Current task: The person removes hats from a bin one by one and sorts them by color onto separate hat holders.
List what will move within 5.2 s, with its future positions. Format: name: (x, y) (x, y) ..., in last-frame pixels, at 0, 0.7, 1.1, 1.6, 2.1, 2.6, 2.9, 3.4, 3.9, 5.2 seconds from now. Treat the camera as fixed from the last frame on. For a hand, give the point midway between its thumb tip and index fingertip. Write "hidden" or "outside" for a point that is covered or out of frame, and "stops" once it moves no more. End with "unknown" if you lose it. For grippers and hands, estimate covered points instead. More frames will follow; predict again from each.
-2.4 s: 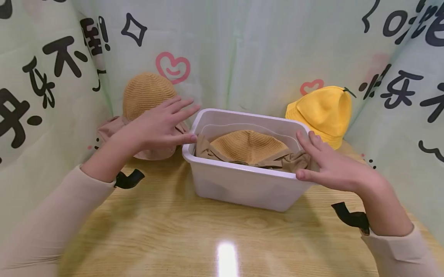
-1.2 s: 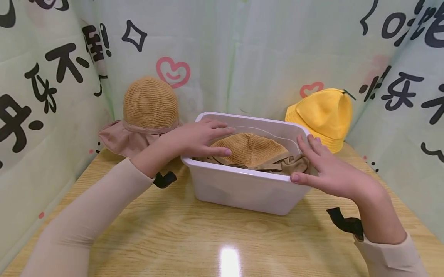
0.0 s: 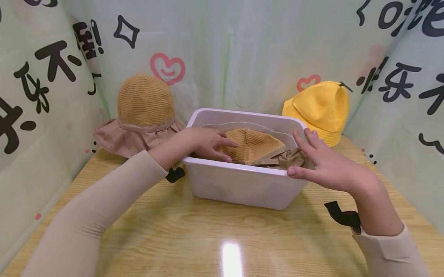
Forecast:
left hand: (241, 154) (236, 155) (237, 154) (237, 151) (235, 152) (237, 145) (238, 145) (237, 147) (237, 147) (240, 131)

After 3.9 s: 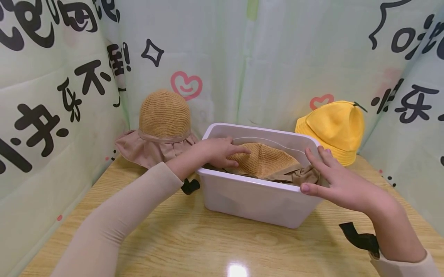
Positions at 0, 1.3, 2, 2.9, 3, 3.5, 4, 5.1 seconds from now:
straw hat with brown fabric brim and bow: (260, 163) (259, 161) (261, 155) (259, 138) (257, 136) (246, 125) (231, 115) (191, 85)
left hand: (249, 160) (253, 144) (254, 135) (253, 108) (252, 104) (239, 88) (223, 79) (169, 44)

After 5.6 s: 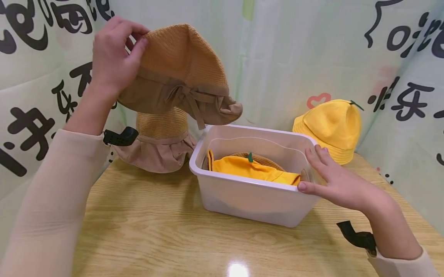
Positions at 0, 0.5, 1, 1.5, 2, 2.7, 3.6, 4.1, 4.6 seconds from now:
straw hat with brown fabric brim and bow: (179, 77) (172, 79) (165, 91) (165, 89) (173, 88) (173, 91) (187, 100) (185, 100) (193, 100)
left hand: (154, 37) (146, 42) (144, 44) (146, 39) (155, 38) (158, 35) (164, 52) (199, 89) (208, 87)

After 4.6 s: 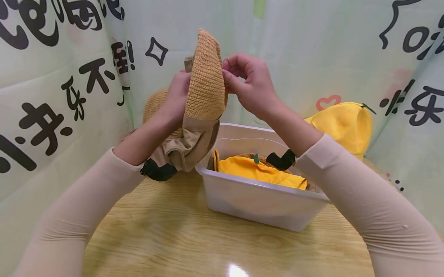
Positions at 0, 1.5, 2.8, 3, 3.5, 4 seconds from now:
straw hat with brown fabric brim and bow: (201, 100) (191, 93) (176, 97) (177, 98) (176, 103) (174, 107)
left hand: (217, 87) (177, 59) (154, 59) (155, 59) (155, 68) (155, 74)
right hand: (227, 75) (233, 71) (220, 77) (221, 77) (216, 82) (212, 90)

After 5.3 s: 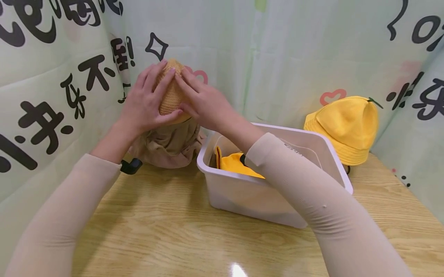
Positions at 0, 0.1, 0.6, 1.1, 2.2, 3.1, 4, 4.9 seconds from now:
straw hat with brown fabric brim and bow: (171, 110) (172, 109) (172, 113) (172, 112) (172, 115) (173, 118) (173, 122) (172, 118)
left hand: (185, 93) (186, 95) (180, 101) (183, 99) (180, 104) (181, 109) (184, 113) (179, 92)

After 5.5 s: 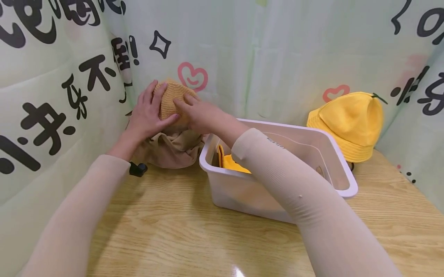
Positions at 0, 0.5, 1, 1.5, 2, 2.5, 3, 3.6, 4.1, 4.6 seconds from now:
left hand: (179, 101) (180, 104) (184, 103) (191, 105) (190, 101) (189, 101) (188, 102) (184, 101) (188, 102) (180, 102)
right hand: (188, 112) (184, 110) (188, 112) (190, 113) (189, 115) (188, 117) (188, 118) (187, 118) (186, 114) (183, 98)

